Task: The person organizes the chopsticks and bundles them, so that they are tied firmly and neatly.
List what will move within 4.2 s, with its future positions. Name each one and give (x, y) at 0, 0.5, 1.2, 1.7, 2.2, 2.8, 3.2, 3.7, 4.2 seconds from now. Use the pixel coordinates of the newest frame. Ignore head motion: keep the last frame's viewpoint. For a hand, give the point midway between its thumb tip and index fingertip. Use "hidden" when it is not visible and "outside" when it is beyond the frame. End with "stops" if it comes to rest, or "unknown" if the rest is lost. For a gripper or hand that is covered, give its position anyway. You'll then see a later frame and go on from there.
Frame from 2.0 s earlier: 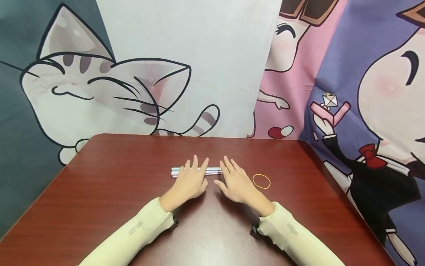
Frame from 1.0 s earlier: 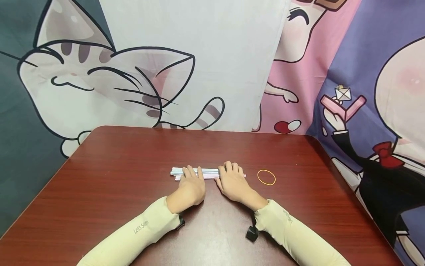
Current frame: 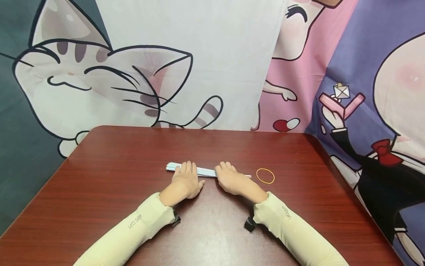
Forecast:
bundle of pastel chopsticks: (208, 172) (209, 173) (228, 150) (227, 146) (220, 131) (218, 133) (217, 133) (220, 131) (218, 130)
left hand: (198, 173) (197, 173) (208, 145) (204, 141) (196, 126) (201, 126) (201, 128) (198, 125) (193, 124)
right hand: (218, 177) (222, 171) (239, 144) (242, 140) (242, 128) (243, 127) (244, 126) (247, 129) (249, 127)

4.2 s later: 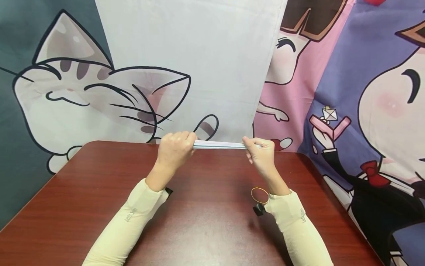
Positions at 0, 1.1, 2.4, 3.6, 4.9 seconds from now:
bundle of pastel chopsticks: (214, 145) (215, 145) (210, 132) (215, 127) (207, 121)
yellow rubber band: (260, 195) (260, 195) (260, 195) (260, 196) (280, 129)
left hand: (190, 139) (190, 138) (189, 123) (171, 112) (176, 112)
right hand: (244, 143) (240, 149) (237, 136) (258, 190) (274, 127)

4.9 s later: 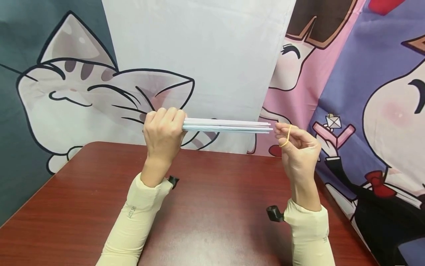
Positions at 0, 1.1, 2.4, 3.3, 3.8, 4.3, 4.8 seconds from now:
bundle of pastel chopsticks: (211, 126) (213, 131) (216, 128) (220, 129) (219, 132) (223, 136) (224, 135)
yellow rubber band: (286, 136) (251, 127) (242, 144) (271, 140) (263, 134) (252, 137) (256, 151)
left hand: (180, 115) (181, 122) (188, 125) (190, 124) (193, 125) (194, 128) (198, 131)
right hand: (279, 134) (248, 134) (238, 152) (275, 135) (257, 130) (244, 139) (247, 157)

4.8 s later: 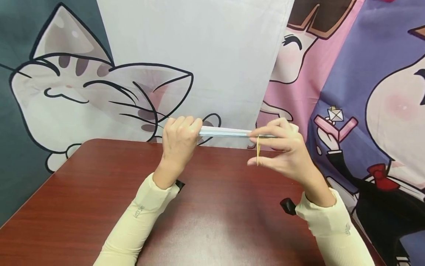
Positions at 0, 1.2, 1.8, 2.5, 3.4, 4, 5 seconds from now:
yellow rubber band: (258, 149) (276, 143) (274, 138) (263, 135) (261, 150) (276, 143) (267, 141)
left hand: (198, 127) (196, 125) (194, 126) (193, 127) (186, 126) (189, 126) (193, 127)
right hand: (248, 154) (280, 139) (269, 132) (254, 137) (254, 162) (286, 140) (267, 135)

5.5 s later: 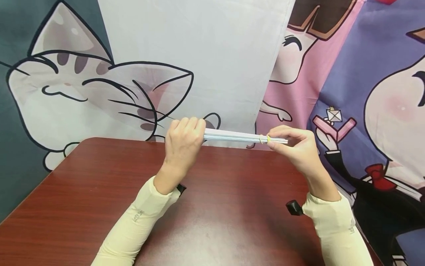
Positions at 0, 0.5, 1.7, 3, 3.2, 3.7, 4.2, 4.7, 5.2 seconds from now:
bundle of pastel chopsticks: (228, 136) (225, 137) (225, 139) (232, 142) stops
yellow rubber band: (267, 139) (261, 140) (256, 143) (261, 143) (263, 145) (256, 146) stops
left hand: (194, 127) (193, 127) (195, 129) (199, 135) (198, 136) (198, 135) (200, 136) stops
right hand: (269, 142) (260, 143) (253, 147) (262, 146) (264, 148) (254, 150) (253, 151) (253, 152) (249, 152)

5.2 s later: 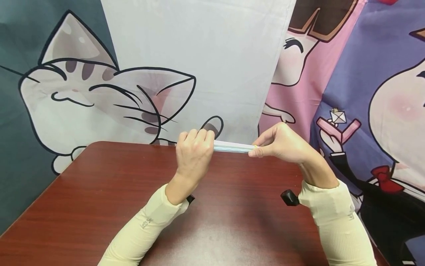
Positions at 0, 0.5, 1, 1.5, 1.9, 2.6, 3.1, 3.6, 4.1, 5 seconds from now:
bundle of pastel chopsticks: (233, 147) (237, 151) (235, 150) (236, 156) (236, 151) (234, 150) (231, 145) (228, 142) (228, 147) (223, 157)
yellow rubber band: (254, 148) (256, 152) (252, 150) (250, 151) (248, 152) (242, 151) (236, 145) (232, 142) (232, 147) (226, 157)
left hand: (203, 140) (208, 144) (205, 143) (210, 144) (207, 144) (205, 144) (202, 139) (200, 136) (204, 146) (202, 157)
right hand: (251, 154) (250, 158) (250, 156) (237, 157) (252, 157) (240, 157) (257, 151) (248, 137) (245, 148) (238, 161)

